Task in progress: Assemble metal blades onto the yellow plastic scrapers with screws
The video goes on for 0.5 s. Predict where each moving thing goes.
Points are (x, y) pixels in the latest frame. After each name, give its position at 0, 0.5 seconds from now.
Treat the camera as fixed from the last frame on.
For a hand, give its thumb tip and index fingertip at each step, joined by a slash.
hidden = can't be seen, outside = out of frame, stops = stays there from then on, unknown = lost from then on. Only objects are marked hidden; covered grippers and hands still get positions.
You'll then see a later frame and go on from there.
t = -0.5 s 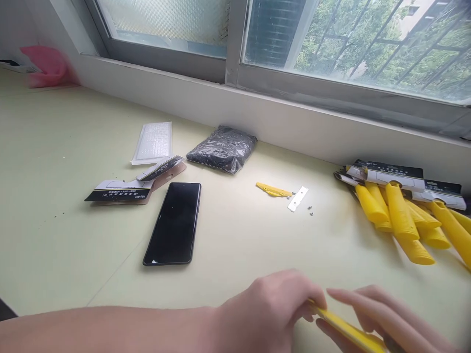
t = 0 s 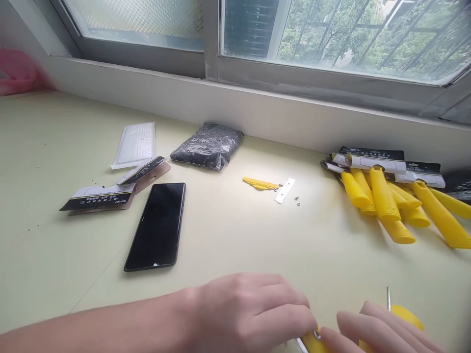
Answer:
yellow plastic scraper with metal blade: (353, 343) (343, 332)
left hand: (300, 328)/(315, 331) (268, 278)/(302, 273)

